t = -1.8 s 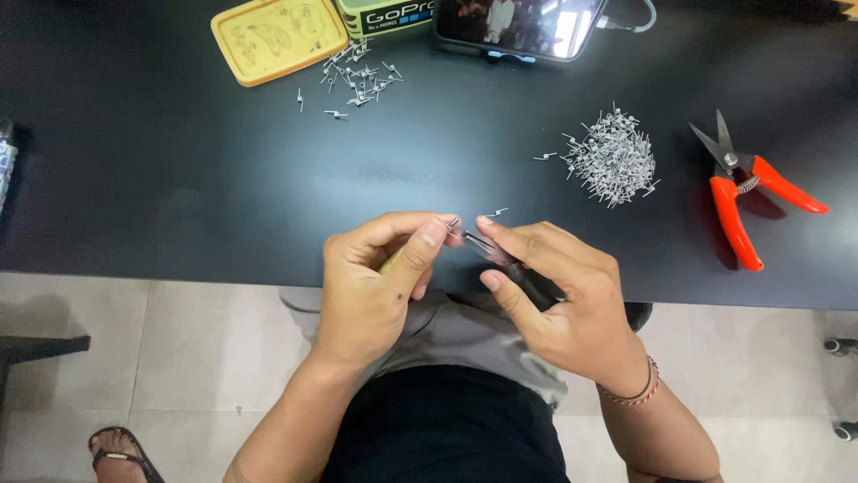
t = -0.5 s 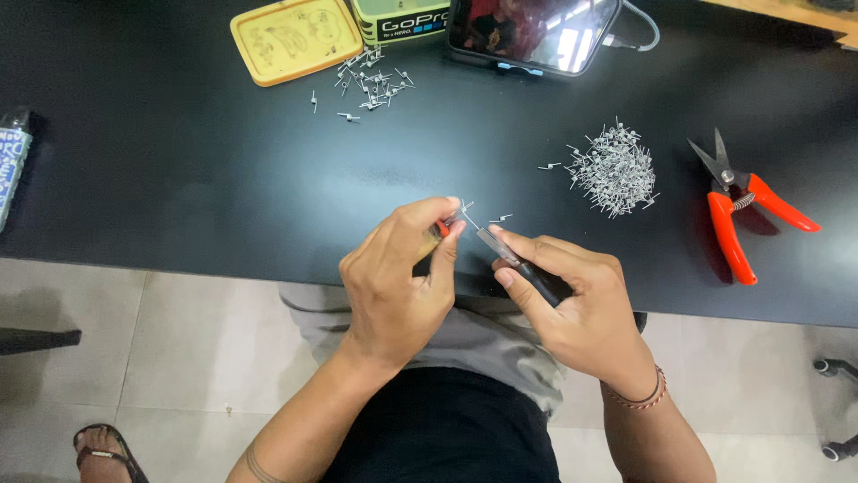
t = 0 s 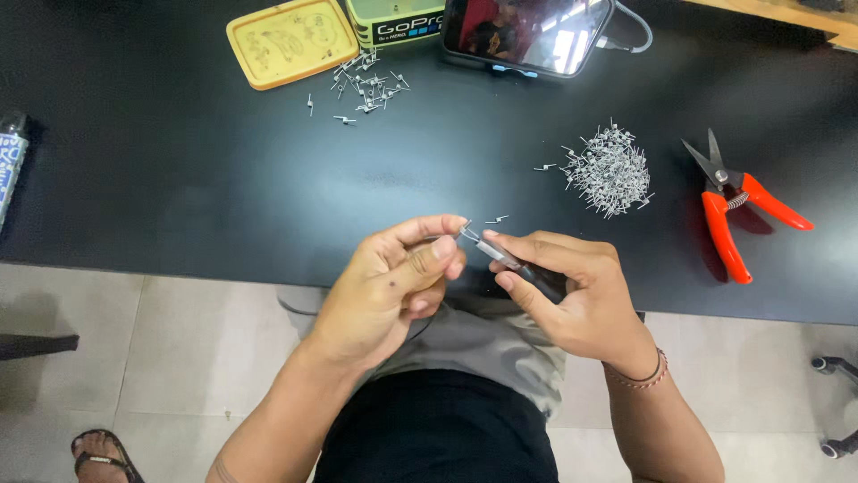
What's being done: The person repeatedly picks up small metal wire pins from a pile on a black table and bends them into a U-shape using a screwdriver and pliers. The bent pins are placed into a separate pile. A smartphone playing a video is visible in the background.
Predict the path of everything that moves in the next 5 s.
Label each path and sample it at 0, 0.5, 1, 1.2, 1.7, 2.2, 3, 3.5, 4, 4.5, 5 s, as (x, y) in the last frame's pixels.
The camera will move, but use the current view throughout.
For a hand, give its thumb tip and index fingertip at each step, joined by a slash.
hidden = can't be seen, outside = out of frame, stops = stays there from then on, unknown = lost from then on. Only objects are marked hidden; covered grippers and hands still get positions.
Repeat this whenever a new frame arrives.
black-handled pliers: (520, 267) (525, 272) (526, 270) (527, 272) (539, 275) (561, 273) (558, 230) (568, 247) (523, 269) (518, 270) (514, 274)
wooden-handled screwdriver: (416, 252) (425, 288) (424, 273) (424, 267) (432, 267) (403, 241) (443, 282) (451, 286) (408, 259) stops
small coiled wire pin: (465, 229) (473, 237) (481, 233) (476, 234) (487, 236) (453, 207) hidden hidden hidden hidden hidden
small coiled wire pin: (497, 219) (497, 219) (497, 219) (497, 219) (497, 219) (497, 219) (502, 231) (506, 249) (453, 228) (454, 233) (460, 237)
left hand: (450, 245)/(465, 228) (456, 250)/(472, 239) (467, 238)/(471, 227) (462, 250)/(471, 235) (481, 246)/(484, 235) (447, 216)/(443, 202) (480, 272)/(497, 231) (499, 276)/(508, 249) (446, 239)/(454, 227) (448, 242)/(455, 233) (452, 242)/(460, 266)
right hand: (498, 275)/(489, 236) (502, 280)/(491, 243) (505, 277)/(495, 239) (505, 276)/(492, 251) (517, 277)/(502, 250) (536, 276)/(527, 251) (506, 234)/(512, 240) (500, 263)/(515, 252) (494, 274)/(491, 230) (489, 273)/(486, 231) (487, 277)/(481, 238)

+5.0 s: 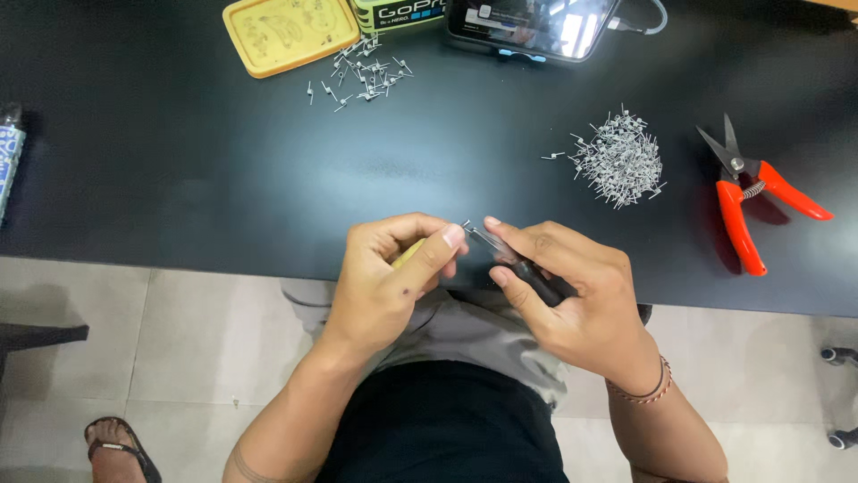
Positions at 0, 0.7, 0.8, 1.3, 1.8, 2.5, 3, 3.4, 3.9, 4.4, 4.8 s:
black-handled pliers: (521, 266) (527, 265) (526, 264) (522, 263) (521, 260) (526, 264) (530, 267) (531, 263) (533, 264) (552, 269) (546, 264)
wooden-handled screwdriver: (412, 252) (404, 253) (403, 253) (414, 256) (421, 250) (415, 247) (435, 286) (432, 276) (429, 265) (421, 252) (424, 253)
small coiled wire pin: (465, 227) (458, 218) (457, 216) (463, 219) (458, 205) (467, 223) (474, 233) (483, 224) (481, 230) (480, 221) (478, 221)
left hand: (457, 232)/(465, 257) (445, 229)/(460, 222) (444, 228)/(461, 212) (458, 243)/(464, 221) (448, 216)/(454, 206) (452, 240)/(463, 223) (454, 246)/(470, 237) (473, 232)/(476, 221) (470, 245)/(477, 231) (466, 229)/(473, 225) (467, 227)/(469, 226)
right hand: (494, 269)/(487, 228) (499, 271)/(495, 227) (497, 267)/(496, 225) (491, 265)/(490, 223) (495, 267)/(489, 226) (502, 272)/(493, 234) (505, 274)/(493, 241) (510, 270)/(501, 236) (511, 270)/(500, 237) (532, 280)/(526, 239) (520, 272)/(517, 231)

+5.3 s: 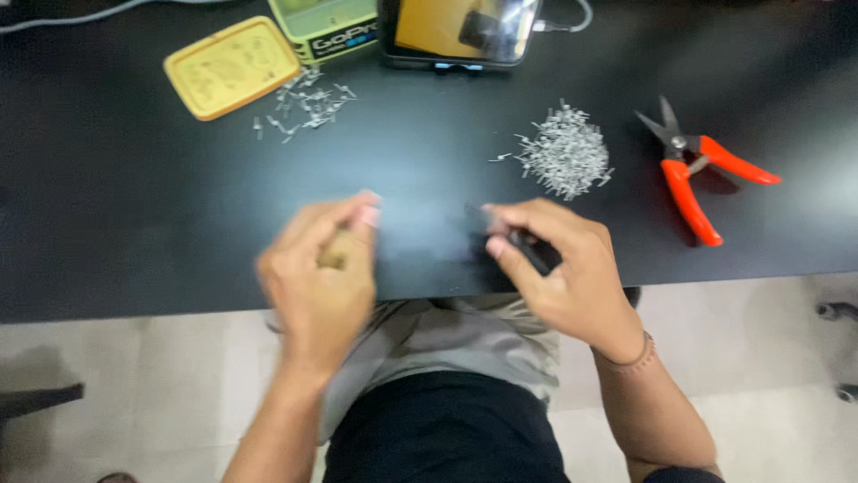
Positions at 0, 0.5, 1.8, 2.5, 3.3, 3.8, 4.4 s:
black-handled pliers: (515, 237) (516, 169) (473, 265) stops
wooden-handled screwdriver: (338, 248) (311, 231) (360, 274) (366, 274) (354, 275) (366, 275) (378, 256)
small coiled wire pin: (501, 157) hidden (416, 237) (424, 238) (412, 233) (421, 236) (420, 221)
left hand: (362, 212)/(371, 203) (336, 205)/(308, 168) (395, 251)/(404, 237) (400, 248)/(420, 255) (386, 243)/(407, 230) (410, 258)/(415, 237) (393, 233)/(400, 225)
right hand: (491, 241)/(492, 227) (511, 169)/(523, 171) (446, 276)/(439, 233) (444, 279)/(435, 239) (446, 278)/(437, 239) (445, 278)/(439, 240) (451, 282)/(441, 242)

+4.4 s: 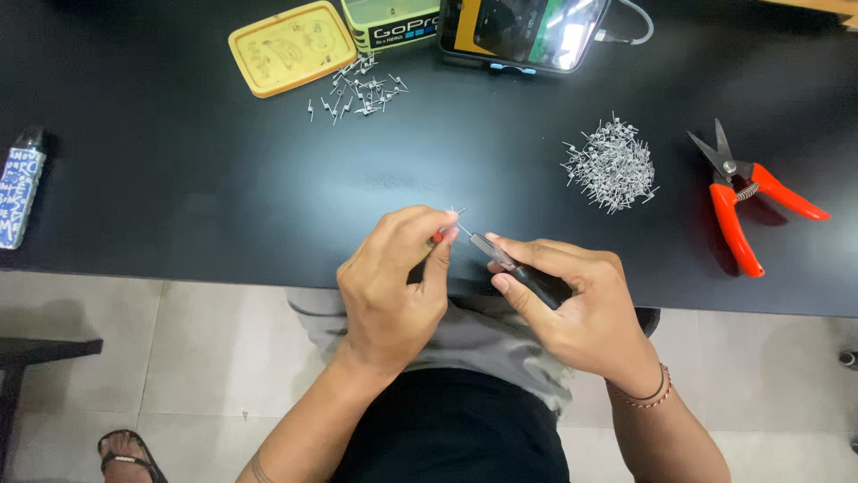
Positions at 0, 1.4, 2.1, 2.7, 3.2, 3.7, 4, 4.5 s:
black-handled pliers: (517, 267) (521, 270) (528, 275) (547, 272) (640, 85) outside outside (671, 63)
wooden-handled screwdriver: (426, 247) (428, 249) (423, 272) (389, 243) (353, 215) (351, 213) (349, 216) (349, 220)
small coiled wire pin: (457, 217) (470, 234) (476, 240) (436, 189) hidden hidden hidden hidden
left hand: (444, 225)/(452, 218) (457, 242)/(462, 233) (468, 249)/(469, 239) (421, 202)/(428, 188) (387, 195)/(383, 182) (378, 193)/(381, 182) (378, 196)/(381, 186) (378, 202)/(382, 192)
right hand: (493, 281)/(487, 240) (501, 281)/(491, 248) (508, 283)/(493, 256) (527, 278)/(516, 250) (613, 76)/(610, 98) outside outside (643, 53)/(672, 93)

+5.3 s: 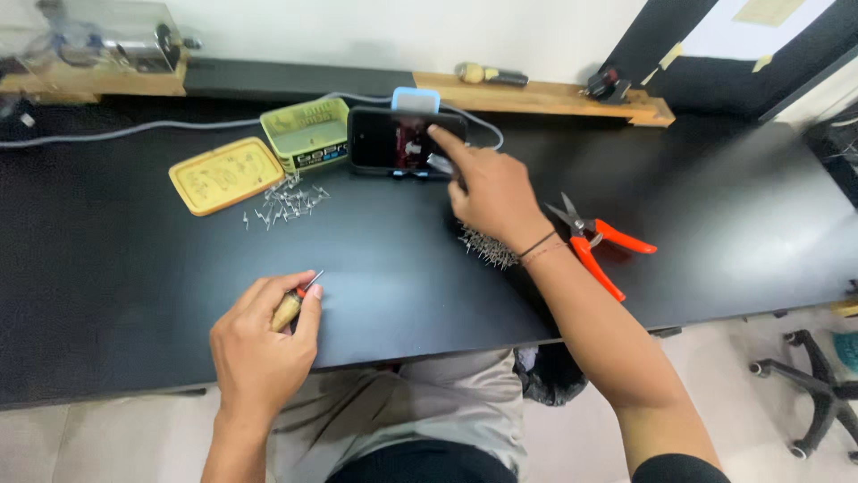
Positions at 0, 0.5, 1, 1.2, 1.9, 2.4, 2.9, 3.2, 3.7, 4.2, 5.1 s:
black-handled pliers: (454, 173) (466, 171) (473, 163) (446, 169) (426, 152) (504, 138) (524, 270) (539, 283) (532, 292) (490, 316) (410, 328)
wooden-handled screwdriver: (288, 307) (292, 307) (290, 308) (289, 308) (284, 309) (288, 309) (295, 308) (297, 307) (313, 320) (386, 358) (322, 339)
small coiled wire pin: hidden hidden hidden hidden hidden hidden hidden hidden (507, 274) (436, 324) (361, 304)
left hand: (311, 290)/(315, 280) (317, 286)/(316, 276) (312, 288)/(315, 279) (310, 289)/(313, 280) (309, 290)/(310, 278) (311, 289)/(312, 279) (317, 286)/(318, 278) (319, 285)/(320, 278) (343, 304)/(333, 274) (417, 347)/(419, 321) (357, 314)/(358, 302)
right hand: (461, 182)/(434, 131) (472, 181)/(451, 132) (474, 177)/(457, 129) (452, 184)/(428, 133) (430, 167)/(406, 108) (496, 148)/(484, 107) (516, 270)/(519, 274) (525, 278)/(529, 294) (513, 282)/(511, 292) (436, 331)/(449, 324) (392, 339)/(384, 302)

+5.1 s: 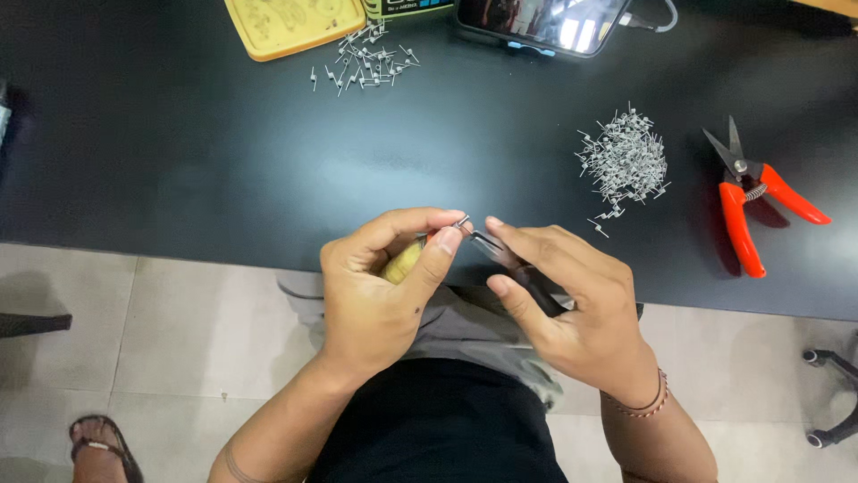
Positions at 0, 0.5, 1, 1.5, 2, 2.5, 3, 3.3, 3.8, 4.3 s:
wooden-handled screwdriver: (405, 260) (410, 260) (412, 252) (406, 257) (414, 260) (422, 253) (425, 240) (424, 247) (423, 255) (420, 258)
small coiled wire pin: (461, 224) (468, 227) (469, 225) (458, 217) (466, 222) (466, 203) (469, 209) (472, 214) (477, 225) (476, 227)
left hand: (454, 237)/(457, 221) (455, 238)/(463, 233) (458, 230)/(461, 233) (449, 240)/(460, 217) (459, 248)/(466, 225) (455, 211)/(461, 197) (458, 225)/(462, 204) (470, 236)/(461, 197) (463, 243)/(473, 225) (463, 245)/(471, 231)

